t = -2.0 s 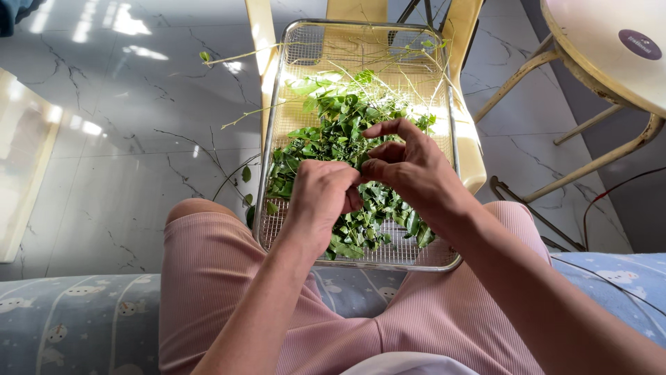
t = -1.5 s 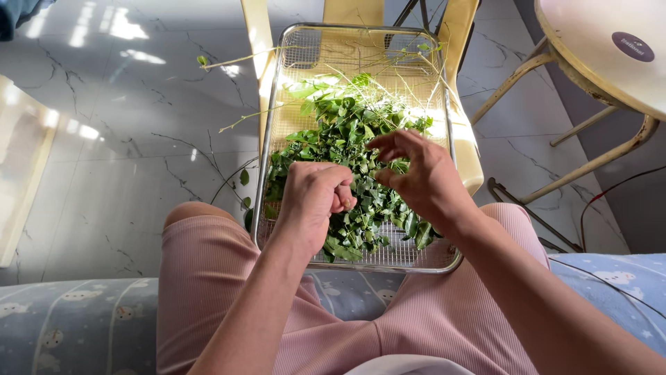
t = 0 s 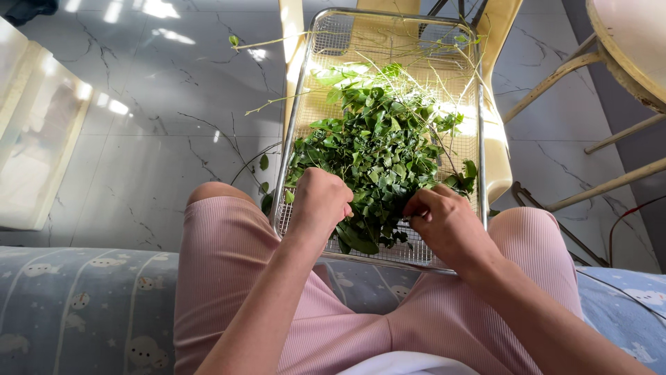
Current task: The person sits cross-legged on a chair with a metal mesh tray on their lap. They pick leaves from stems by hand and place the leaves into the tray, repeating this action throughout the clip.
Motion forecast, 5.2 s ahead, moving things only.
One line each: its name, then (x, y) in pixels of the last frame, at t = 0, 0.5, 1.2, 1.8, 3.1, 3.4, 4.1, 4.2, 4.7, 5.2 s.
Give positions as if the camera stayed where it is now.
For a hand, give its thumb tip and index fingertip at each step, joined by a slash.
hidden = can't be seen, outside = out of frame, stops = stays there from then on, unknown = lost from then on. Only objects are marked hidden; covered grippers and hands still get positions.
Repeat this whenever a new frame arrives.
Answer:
small bunch of dark green leaves: (404, 206) (418, 219) (416, 219) (420, 201) (370, 157) (371, 166) (353, 156) (355, 152) (369, 166) (366, 172)
left hand: (347, 196)/(346, 208) (338, 197)/(338, 216) (344, 205)/(350, 219) (357, 208)/(357, 221) (358, 160)/(367, 171) (362, 168)/(372, 179) (348, 165)/(340, 183) (349, 159)/(341, 179) (360, 169)/(355, 189) (362, 174)/(370, 188)
right hand: (412, 221)/(407, 209) (430, 234)/(427, 213) (431, 223)/(429, 211) (430, 194)/(435, 191) (389, 138)/(378, 133) (380, 156)/(374, 145) (397, 154)/(393, 146) (383, 161)/(381, 135) (393, 154)/(379, 133) (372, 169)/(364, 143)

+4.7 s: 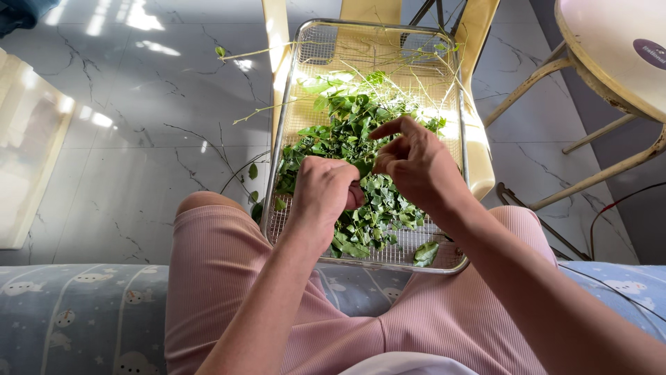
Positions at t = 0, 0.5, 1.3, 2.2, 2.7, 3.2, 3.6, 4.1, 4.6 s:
small bunch of dark green leaves: (363, 169) (360, 175) (362, 174) (373, 184) (361, 193) (370, 186) (362, 191) (361, 182) (362, 178)
left hand: (355, 171)/(349, 192) (356, 176)/(365, 190) (355, 177)/(357, 197) (363, 191)/(369, 209) (346, 198)/(348, 212) (360, 192)/(362, 210) (355, 187)/(352, 209) (349, 175)/(358, 192) (367, 190)/(373, 202)
right hand: (387, 156)/(372, 136) (366, 171)/(357, 146) (386, 161)/(376, 152) (383, 173)/(378, 155) (410, 161)/(404, 152) (378, 180)/(373, 159) (393, 172)/(384, 156) (379, 172)/(371, 179) (372, 174)/(363, 168)

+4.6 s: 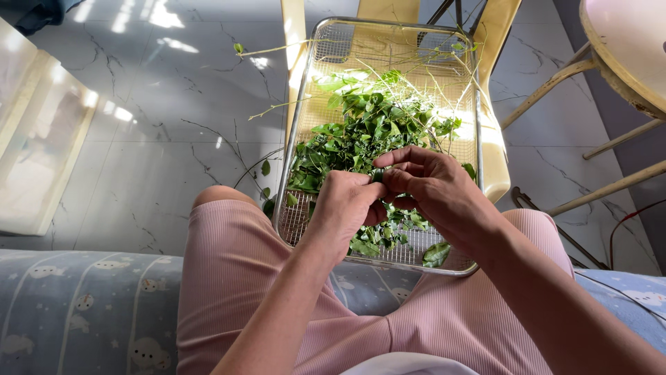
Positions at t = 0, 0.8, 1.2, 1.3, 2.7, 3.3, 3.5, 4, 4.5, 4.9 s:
small bunch of dark green leaves: (377, 177) (374, 179) (376, 186) (376, 187) (374, 189) (379, 191) (379, 190) (379, 187) hidden hidden
left hand: (380, 189)/(386, 201) (373, 191)/(378, 203) (369, 193)/(372, 210) (368, 190)/(369, 212) (374, 183)/(380, 195) (365, 194)/(373, 197) (367, 189)/(369, 206) (379, 175)/(378, 194) (384, 188)/(380, 198) (368, 201)/(361, 212)
right hand: (387, 173)/(378, 167) (382, 180)/(371, 171) (390, 179)/(383, 159) (403, 170)/(396, 152) (384, 180)/(372, 163) (383, 187)/(378, 165) (415, 168)/(408, 152) (385, 182)/(378, 161) (387, 190)/(379, 172) (399, 182)/(389, 165)

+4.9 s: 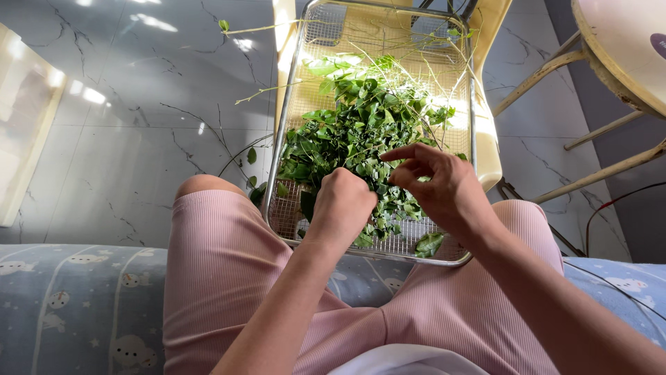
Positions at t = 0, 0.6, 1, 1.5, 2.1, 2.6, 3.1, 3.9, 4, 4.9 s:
sprig of broad green leaves: hidden (302, 141) (354, 127) (382, 138) (377, 143) (362, 165) (378, 176) (375, 177) (378, 180) (378, 165)
left hand: (366, 197)/(359, 208) (321, 197)/(320, 198) (345, 151)/(346, 168) (378, 155)/(383, 169) (370, 165)/(374, 176) (355, 187)/(353, 192) (348, 175)/(355, 181) (381, 181)/(375, 190) (386, 187)/(385, 192) (372, 166)/(377, 182)
right hand: (399, 177)/(389, 160) (306, 146)/(314, 137) (366, 120)/(371, 123) (395, 141)/(394, 131) (395, 140)/(379, 155) (411, 145)/(405, 125) (406, 174)/(375, 134) (388, 159)/(384, 137) (387, 163)/(379, 141) (396, 148)/(389, 129)

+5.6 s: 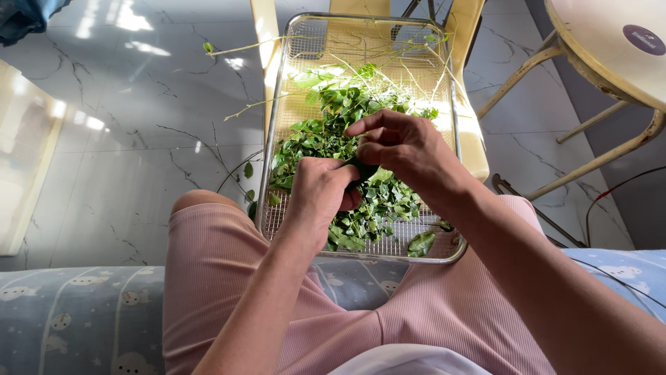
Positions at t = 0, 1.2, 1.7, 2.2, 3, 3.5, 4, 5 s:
sprig of broad green leaves: (361, 170) (354, 156) (357, 157) (361, 167) (359, 167) (358, 169) (354, 161) (350, 168)
left hand: (354, 171)/(362, 181) (344, 173)/(347, 188) (346, 169)/(345, 183) (348, 176)/(356, 192) (348, 176)/(355, 193) (354, 174)/(345, 194) (349, 173)/(359, 186) (346, 177)/(349, 190)
right hand: (365, 150)/(358, 139) (378, 147)/(371, 129) (391, 136)/(388, 112) (368, 145)/(363, 127) (399, 135)/(396, 124) (397, 140)/(389, 121) (362, 164)/(362, 135) (384, 163)/(377, 143)

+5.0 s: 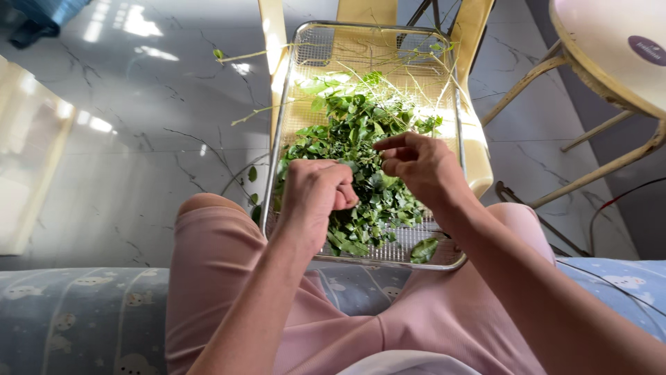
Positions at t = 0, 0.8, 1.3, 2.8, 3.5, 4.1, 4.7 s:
left hand: (344, 178)/(347, 191) (351, 177)/(349, 187) (344, 172)/(336, 185) (332, 202)/(331, 214) (329, 190)/(335, 199) (319, 199)/(327, 207) (312, 200)/(320, 207)
right hand: (382, 164)/(376, 144) (384, 145)/(378, 114) (392, 148)/(387, 128) (358, 150)/(342, 133) (361, 114)/(345, 106) (304, 112)/(301, 99) (316, 118)/(324, 117)

